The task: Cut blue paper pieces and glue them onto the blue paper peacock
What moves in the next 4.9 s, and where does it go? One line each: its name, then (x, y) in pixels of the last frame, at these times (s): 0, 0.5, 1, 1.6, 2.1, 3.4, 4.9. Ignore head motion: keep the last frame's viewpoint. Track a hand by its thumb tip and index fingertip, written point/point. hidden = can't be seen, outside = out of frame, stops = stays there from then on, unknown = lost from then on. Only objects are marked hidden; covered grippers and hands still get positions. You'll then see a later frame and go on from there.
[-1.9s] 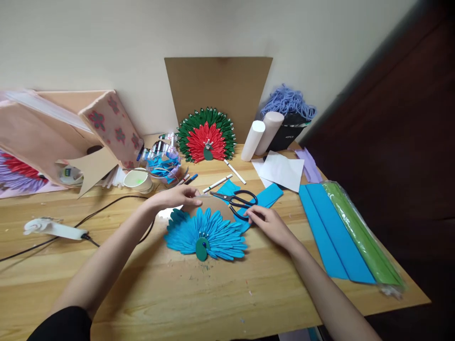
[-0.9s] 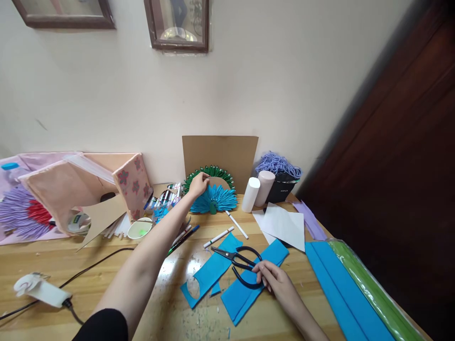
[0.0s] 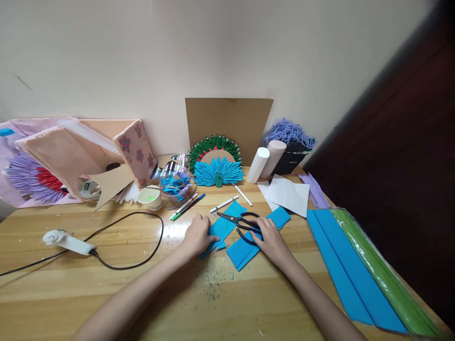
black scissors: (242, 224) (264, 221) (242, 247) (242, 246) (242, 247) (240, 249) (236, 195)
blue paper strip with a cut end: (224, 226) (224, 193) (235, 195) (235, 198) (242, 200) (244, 212) (215, 220)
left hand: (218, 238)/(212, 228) (218, 210)/(213, 205) (229, 215)/(223, 203) (233, 217)/(222, 204) (236, 220)/(224, 218) (228, 217)/(222, 223) (216, 208)/(206, 196)
right hand: (253, 230)/(248, 223) (258, 224)/(253, 228) (249, 248)/(234, 253) (246, 250)/(237, 254) (247, 251)/(234, 253) (234, 254)/(235, 258) (219, 203)/(230, 202)

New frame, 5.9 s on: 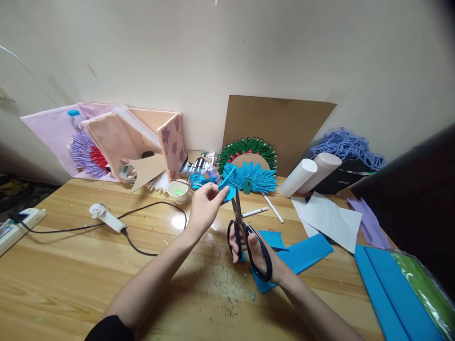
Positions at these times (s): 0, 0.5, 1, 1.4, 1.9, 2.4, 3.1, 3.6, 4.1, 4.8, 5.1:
black scissors: (242, 232) (243, 231) (243, 229) (241, 231) (240, 231) (242, 231) (242, 230) (242, 227) (263, 214) hidden hidden
small blue paper petal: (228, 191) (230, 193) (227, 193) (226, 193) (224, 196) (227, 199) (227, 201) (225, 198) (237, 204) (253, 218) (253, 221)
notched blue paper scrap: hidden hidden hidden hidden hidden (245, 200) (243, 204) (232, 229) stops
left hand: (229, 187)/(219, 199) (233, 189)/(223, 201) (227, 184)/(222, 197) (223, 184)/(218, 199) (222, 184)/(217, 200) (227, 187)/(219, 202) (229, 188)/(221, 202) (226, 187)/(219, 200) (242, 203)/(237, 202) (258, 218)/(256, 220) (263, 222)/(261, 225)
right hand: (250, 234)/(229, 237) (251, 233)/(230, 236) (243, 236)/(237, 239) (249, 237)/(233, 241) (239, 238)/(236, 241) (243, 235)/(234, 240) (241, 236)/(235, 239) (237, 229)/(236, 237) (268, 220)/(268, 213) (256, 213)/(254, 213) (258, 218)/(252, 214)

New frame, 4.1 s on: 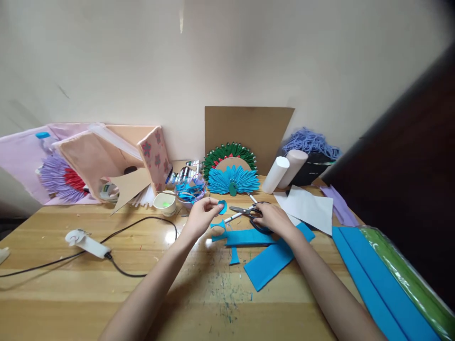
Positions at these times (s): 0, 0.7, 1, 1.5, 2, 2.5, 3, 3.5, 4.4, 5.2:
black scissors: (250, 213) hidden hidden hidden hidden (261, 227) stops
small blue paper petal: (223, 207) (238, 217) (238, 220) (242, 220) (241, 220) (238, 228) (236, 226) (235, 227) (233, 223) (235, 220)
left hand: (227, 205)/(222, 205) (242, 216)/(241, 219) (246, 219)/(246, 223) (244, 219)/(249, 227) (240, 217)/(245, 220) (244, 227)/(244, 235) (239, 221)/(242, 228) (238, 218)/(238, 227) (237, 217)/(235, 226) (234, 215)/(235, 220)
right hand: (255, 219)/(254, 212) (239, 213)/(238, 213) (241, 216)/(236, 214) (244, 224)/(236, 213) (248, 222)/(246, 216) (245, 225)/(242, 228) (240, 221)/(238, 225) (239, 225)/(233, 223) (236, 218)/(232, 218) (238, 224)/(232, 215)

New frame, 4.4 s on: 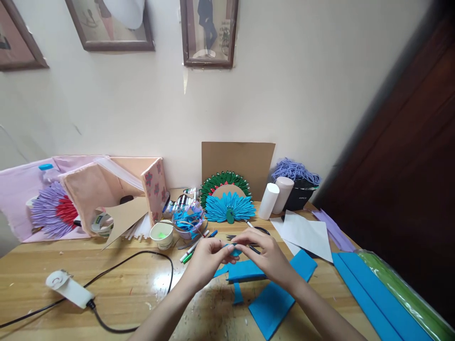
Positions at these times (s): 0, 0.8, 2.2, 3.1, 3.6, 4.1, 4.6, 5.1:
left hand: (238, 245)/(237, 255) (235, 242)/(236, 248) (239, 252)/(243, 246) (232, 245)/(237, 243) (238, 253)/(243, 246) (238, 253)/(242, 250) (240, 257)/(242, 256) (236, 254)/(237, 255)
right hand: (237, 246)/(233, 245) (239, 252)/(233, 242) (246, 254)/(245, 246) (247, 247)/(245, 247) (245, 249)/(245, 249) (248, 252)/(245, 251) (247, 255)/(247, 256) (251, 248)/(249, 250)

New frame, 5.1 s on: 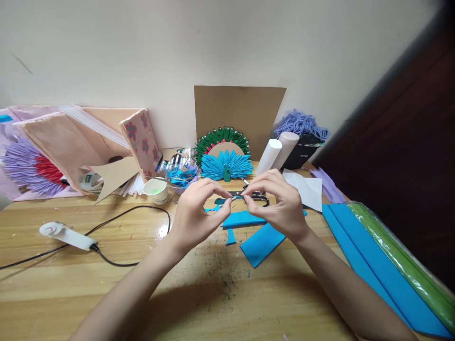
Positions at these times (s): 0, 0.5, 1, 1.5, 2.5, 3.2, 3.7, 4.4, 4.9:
left hand: (230, 201)/(231, 201) (228, 200)/(231, 198) (233, 200)/(236, 196) (234, 201)/(236, 201) (225, 198)/(231, 199) (233, 203)/(234, 207) (227, 195)/(228, 197) (232, 193)/(230, 188) (235, 203)/(232, 191)
right hand: (246, 195)/(244, 197) (245, 196)/(244, 197) (241, 197)/(241, 197) (240, 199)/(241, 199) (241, 198)/(243, 201) (239, 202)/(242, 204) (242, 192)/(241, 193) (238, 195)/(238, 198) (235, 200)/(237, 201)

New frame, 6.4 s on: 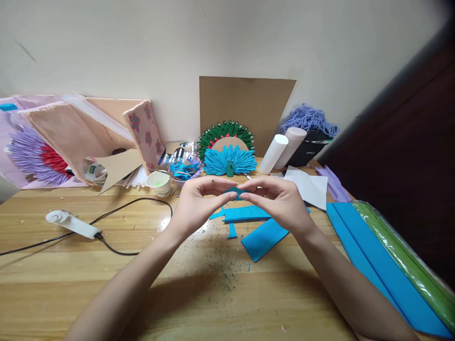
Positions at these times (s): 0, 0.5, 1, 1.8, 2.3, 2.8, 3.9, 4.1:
small blue paper petal: (237, 192) (229, 206) (211, 252) stops
left hand: (239, 197)/(237, 187) (230, 210)/(231, 199) (209, 263)/(211, 262) (213, 257)/(212, 257) (211, 255)/(210, 252) (210, 255)/(210, 253) (206, 253)/(211, 251) (206, 253)/(211, 250)
right hand: (241, 196)/(239, 190) (232, 209)/(229, 204) (218, 258)/(214, 259) (218, 255)/(216, 257) (219, 253)/(219, 254) (220, 253)/(219, 255) (220, 257)/(215, 256) (220, 259)/(216, 260)

